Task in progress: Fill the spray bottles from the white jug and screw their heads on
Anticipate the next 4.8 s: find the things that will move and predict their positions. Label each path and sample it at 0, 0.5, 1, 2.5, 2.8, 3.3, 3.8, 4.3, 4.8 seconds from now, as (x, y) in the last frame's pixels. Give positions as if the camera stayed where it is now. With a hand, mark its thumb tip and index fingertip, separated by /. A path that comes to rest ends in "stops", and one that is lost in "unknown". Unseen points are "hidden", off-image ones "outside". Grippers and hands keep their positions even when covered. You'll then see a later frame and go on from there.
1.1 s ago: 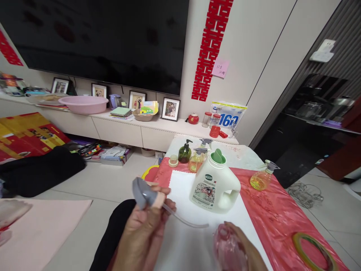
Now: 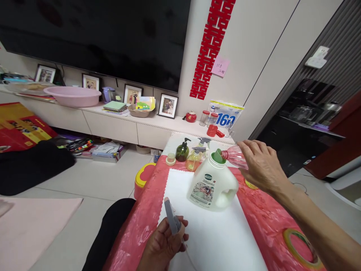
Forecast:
clear pink bottle: (237, 157) (236, 155) (236, 155) (237, 145) (238, 145) (261, 169) (222, 233) (189, 243) (187, 242)
grey and pink spray head: (172, 218) (172, 219) (171, 218) (170, 218) (165, 216) (155, 208) (146, 204) (161, 216) (176, 219)
left hand: (185, 225)/(182, 220) (185, 227)/(182, 220) (184, 228)/(181, 220) (180, 223)/(177, 218) (176, 223)/(173, 214) (164, 216)/(163, 208) (160, 212)/(159, 207) (177, 232)/(175, 216) (184, 232)/(189, 224)
right hand: (246, 162)/(238, 145) (248, 161)/(237, 145) (251, 159)/(236, 144) (242, 147)/(229, 138) (245, 149)/(228, 140) (251, 179)/(254, 156) (226, 242)/(219, 215) (183, 266)/(188, 218) (175, 263)/(182, 218)

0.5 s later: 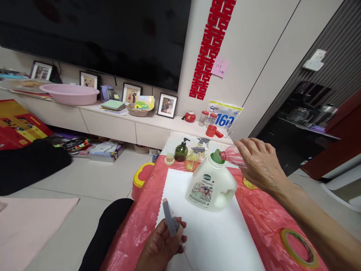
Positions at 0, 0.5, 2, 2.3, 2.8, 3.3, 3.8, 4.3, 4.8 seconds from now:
clear pink bottle: (235, 156) (235, 155) (236, 146) (237, 145) (260, 170) (220, 234) (188, 244) (185, 243) (189, 242)
grey and pink spray head: (170, 219) (169, 219) (166, 219) (162, 217) (153, 209) (148, 206) (163, 219) (178, 221) (186, 225)
left hand: (184, 227)/(180, 220) (183, 228)/(180, 221) (179, 224)/(176, 219) (174, 223)/(172, 215) (162, 217)/(162, 209) (159, 213)/(158, 208) (176, 233)/(174, 216) (183, 232)/(188, 224) (185, 239)/(194, 227)
right hand: (247, 161)/(236, 145) (250, 160)/(235, 145) (241, 147)/(228, 139) (244, 149)/(227, 140) (250, 179)/(253, 156) (225, 243)/(218, 215) (181, 267)/(186, 218) (173, 263)/(181, 218) (191, 242)/(190, 229)

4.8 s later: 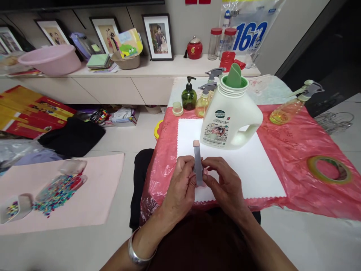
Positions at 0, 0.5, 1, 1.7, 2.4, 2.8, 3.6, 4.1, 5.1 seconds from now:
clear pink bottle: (202, 175) (199, 175) (199, 175) (197, 176) (197, 178) (198, 175) (189, 109) (189, 112) (189, 112)
grey and pink spray head: (198, 163) (199, 164) (198, 164) (202, 172) (201, 176) (199, 178) (189, 92) stops
ribbed yellow bottle: (285, 113) (285, 113) (285, 113) (285, 113) (285, 113) (285, 113) (285, 113) (285, 113) (298, 110)
grey and pale green spray head: (311, 89) (311, 89) (311, 89) (311, 89) (311, 89) (311, 89) (311, 89) (311, 89) (337, 83)
left hand: (197, 173)/(206, 163) (196, 175)/(197, 165) (203, 171)/(195, 167) (203, 175)/(193, 166) (196, 174)/(199, 166) (209, 187)/(201, 161) (197, 116)/(186, 103) (191, 121)/(181, 108) unknown

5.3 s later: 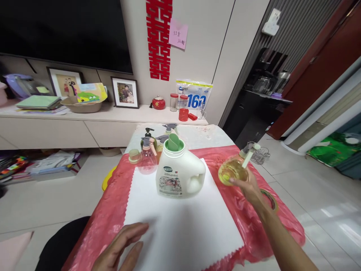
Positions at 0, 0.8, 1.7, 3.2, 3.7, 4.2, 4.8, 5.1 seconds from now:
ribbed yellow bottle: (232, 172) outside (211, 218) (196, 137) (193, 135) (184, 128) (202, 136) (182, 234)
grey and pale green spray head: (252, 151) outside hidden (45, 270) (51, 267) outside (14, 270) outside
right hand: (229, 178)/(231, 163) outside/(155, 252) (207, 228)/(211, 196) (217, 138)/(200, 123) (217, 129)/(195, 119) (203, 121)/(183, 115) (214, 141)/(209, 117) (189, 241)/(185, 201)

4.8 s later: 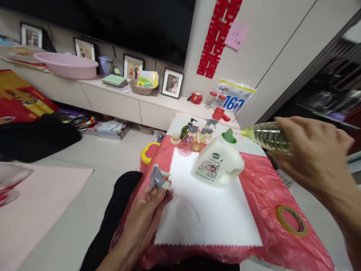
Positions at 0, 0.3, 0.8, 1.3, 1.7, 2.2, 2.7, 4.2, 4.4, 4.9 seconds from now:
ribbed yellow bottle: (270, 137) (227, 205) (203, 213) (186, 207) (189, 207) (187, 206) (191, 204) (194, 210) stops
grey and pale green spray head: (159, 178) (140, 174) (153, 176) (182, 187) (187, 190) (190, 190) (181, 190) (199, 197) stops
left hand: (167, 188)/(164, 181) (151, 178)/(147, 176) (166, 187)/(159, 177) (182, 201)/(184, 190) (186, 203)/(192, 193) (187, 205)/(193, 192) (183, 204)/(186, 193) (192, 203)/(192, 199) (188, 205)/(191, 196) (194, 206)/(193, 193)
right hand: (272, 144)/(273, 124) (226, 215)/(227, 185) (202, 226)/(203, 195) (178, 221)/(186, 190) (180, 221)/(189, 191) (180, 221)/(186, 192) (192, 215)/(194, 190) (195, 206)/(190, 196) (185, 205)/(191, 198) (194, 203)/(187, 196)

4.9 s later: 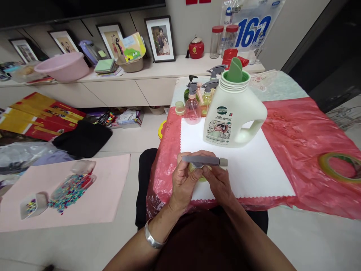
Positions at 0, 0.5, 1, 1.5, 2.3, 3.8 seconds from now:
ribbed yellow bottle: (200, 172) (201, 170) (203, 171) (202, 172) (203, 171) (251, 157)
grey and pale green spray head: (204, 160) (201, 167) (195, 165) (195, 159) (200, 158) (214, 153)
left hand: (201, 168)/(199, 156) (197, 165)/(197, 159) (200, 167)/(198, 158) (196, 166)/(194, 157) (193, 164)/(193, 161) (211, 177)/(207, 159)
right hand: (202, 166)/(194, 160) (206, 168)/(197, 157) (204, 169)/(200, 156) (200, 170)/(200, 153) (198, 170)/(201, 159) (220, 151)/(216, 149)

